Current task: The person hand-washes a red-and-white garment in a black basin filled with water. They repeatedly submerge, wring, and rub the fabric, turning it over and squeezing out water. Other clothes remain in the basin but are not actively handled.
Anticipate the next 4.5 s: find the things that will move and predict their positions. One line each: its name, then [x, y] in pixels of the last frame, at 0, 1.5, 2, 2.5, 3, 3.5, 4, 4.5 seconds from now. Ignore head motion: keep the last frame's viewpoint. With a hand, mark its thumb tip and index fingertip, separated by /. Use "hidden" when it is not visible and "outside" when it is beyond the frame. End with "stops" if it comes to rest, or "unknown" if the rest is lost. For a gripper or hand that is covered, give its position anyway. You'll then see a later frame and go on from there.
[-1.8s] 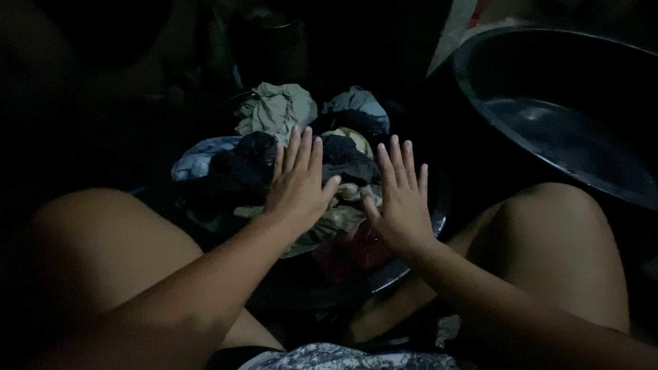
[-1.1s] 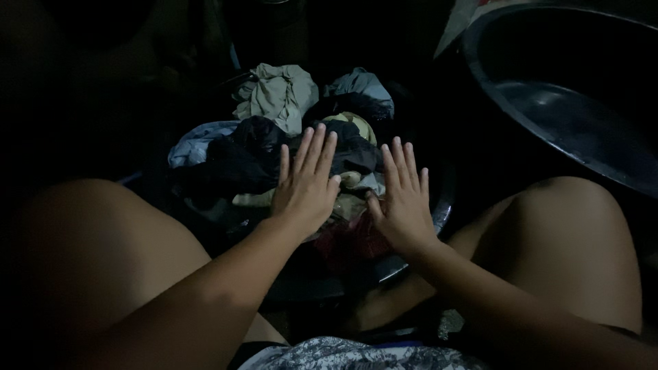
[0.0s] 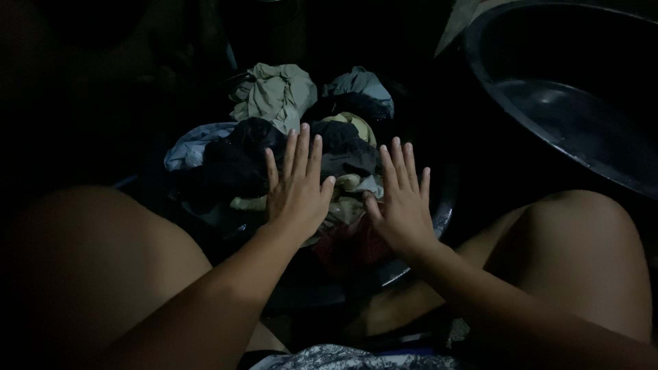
red-and-white garment: [351, 248] [353, 220] [346, 147] [334, 187] [344, 209] [346, 208] [339, 245] [330, 244]
left hand: [332, 180]/[315, 136] [306, 173]/[313, 175] [290, 58]/[315, 59] [272, 34]/[302, 39] [285, 92]/[312, 97] [327, 135]/[346, 146] [307, 182]/[322, 183] [330, 191]/[342, 205]
right hand: [367, 196]/[385, 147] [390, 176]/[384, 177] [386, 15]/[371, 17] [300, 35]/[308, 59] [341, 76]/[338, 104] [344, 144]/[346, 146] [312, 198]/[307, 174] [345, 263]/[329, 216]

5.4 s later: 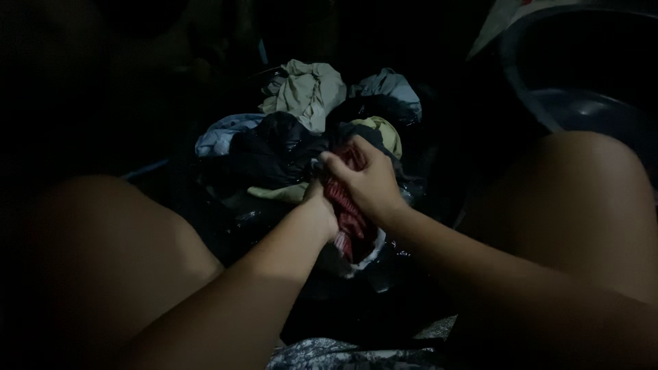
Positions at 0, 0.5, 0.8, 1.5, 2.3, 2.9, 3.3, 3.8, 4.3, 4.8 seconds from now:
red-and-white garment: [351, 218] [337, 234] [352, 211] [337, 215] [349, 200] [330, 179] [346, 200] [351, 216] [342, 216] [338, 223]
left hand: [334, 167]/[361, 173] [325, 165]/[349, 172] [334, 153]/[359, 164] [325, 202]/[326, 204] [335, 154]/[334, 157] [277, 99]/[309, 105] [332, 135]/[358, 142] [329, 146]/[358, 164] [327, 169]/[329, 185] [344, 197]/[343, 210]
right hand: [329, 159]/[340, 162] [329, 165]/[333, 174] [380, 141]/[377, 153] [384, 259]/[369, 222] [356, 143]/[345, 137] [370, 155]/[364, 131] [332, 107]/[336, 119] [344, 122]/[339, 140] [384, 201]/[404, 175] [366, 252]/[361, 215]

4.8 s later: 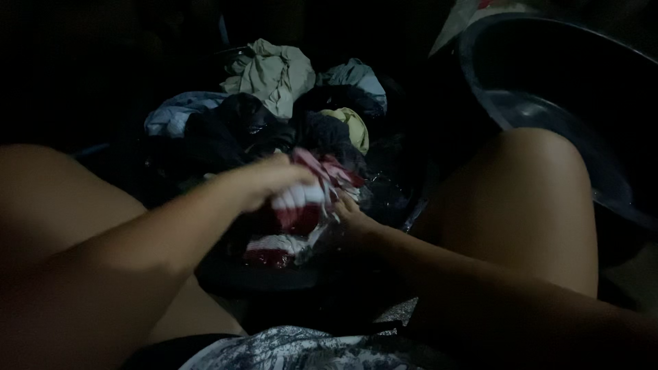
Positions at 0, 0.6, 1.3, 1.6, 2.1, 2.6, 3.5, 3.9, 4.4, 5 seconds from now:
red-and-white garment: [303, 209] [298, 148] [323, 169] [321, 199] [315, 200] [306, 210] [321, 211] [302, 171] [293, 189] [293, 202]
left hand: [312, 180]/[310, 194] [202, 39]/[257, 51] [310, 97]/[331, 111] [324, 119]/[349, 132] [281, 145]/[289, 170] [291, 210]/[288, 210] [303, 137]/[333, 144] [233, 93]/[271, 105] [300, 202]/[297, 220] [313, 176]/[304, 180]
right hand: [331, 238]/[326, 202] [367, 86]/[352, 91] [340, 59]/[330, 91] [293, 85]/[306, 105] [341, 186]/[354, 148] [329, 238]/[329, 210] [282, 99]/[287, 118] [348, 102]/[340, 120] [324, 244]/[316, 236] [324, 149]/[322, 147]

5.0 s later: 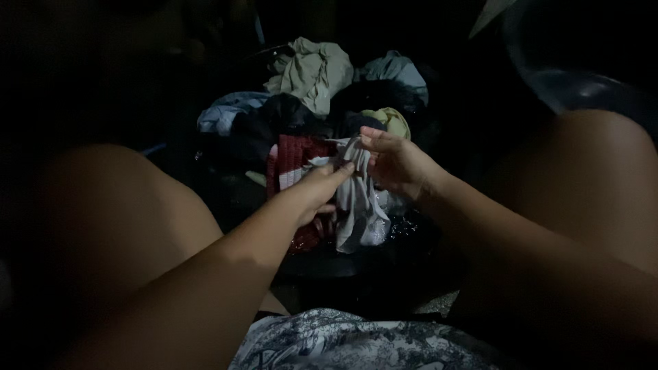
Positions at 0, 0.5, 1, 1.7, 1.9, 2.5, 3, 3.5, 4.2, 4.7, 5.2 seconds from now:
red-and-white garment: [331, 190] [337, 174] [352, 172] [350, 198] [353, 191] [331, 201] [328, 201] [332, 175] [340, 197] [340, 214] [338, 170]
left hand: [350, 165]/[341, 171] [306, 76]/[326, 90] [328, 74]/[361, 82] [338, 115]/[357, 120] [361, 142]/[374, 150] [323, 180]/[321, 187] [348, 212]/[331, 212] [315, 84]/[323, 90] [330, 91]/[354, 104] [332, 121]/[354, 134] [314, 79]/[334, 94]
right hand: [361, 138]/[358, 137] [357, 162]/[350, 154] [354, 68]/[344, 80] [327, 108]/[332, 126] [356, 111]/[358, 114] [363, 224]/[352, 202] [359, 184]/[355, 186] [349, 170]/[375, 149] [317, 69]/[320, 81] [326, 103]/[341, 139] [352, 117]/[365, 104]

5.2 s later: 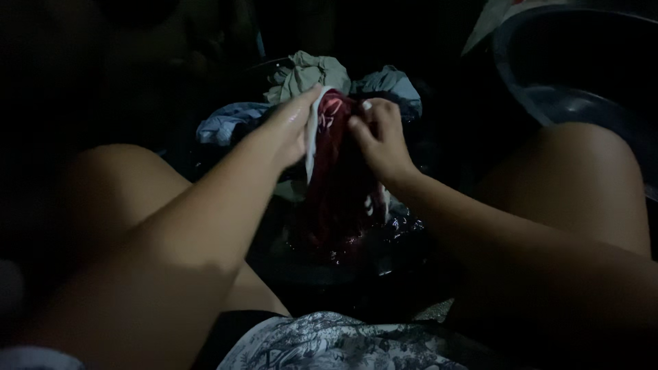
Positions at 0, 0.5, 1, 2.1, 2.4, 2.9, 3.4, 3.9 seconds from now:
red-and-white garment: [339, 175] [326, 193] [336, 185] [375, 185] [344, 203] [332, 205] [332, 194] [359, 193]
left hand: [319, 88]/[336, 102] [305, 144]/[305, 142] [326, 122]/[330, 121] [378, 138]/[391, 147] [311, 129]/[312, 133] [315, 155]/[315, 149] [291, 130]/[311, 142] [354, 143]/[379, 154]
right hand: [354, 125]/[366, 112] [354, 216]/[356, 176] [353, 198]/[377, 158] [400, 109]/[393, 127] [392, 160]/[392, 155] [372, 237]/[368, 232] [358, 171]/[348, 161] [365, 121]/[357, 121]

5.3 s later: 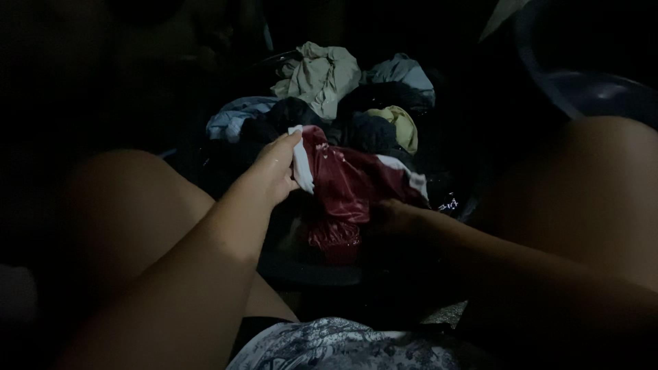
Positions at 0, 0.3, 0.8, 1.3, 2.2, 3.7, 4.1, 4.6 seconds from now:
red-and-white garment: [350, 185] [346, 194] [354, 161] [376, 198] [370, 196] [366, 167] [361, 196] [361, 201]
left hand: [297, 130]/[307, 134] [295, 131]/[308, 138] [248, 94]/[274, 91] [367, 132]/[391, 143] [348, 215]/[348, 224] [304, 84]/[337, 91] [319, 170]/[313, 187] [314, 188]/[316, 197]
right hand: [371, 228]/[375, 217] [377, 222]/[378, 221] [421, 111]/[413, 99] [366, 92]/[365, 108] [373, 235]/[375, 204] [418, 85]/[406, 95] [392, 198]/[389, 170] [390, 243]/[377, 234]

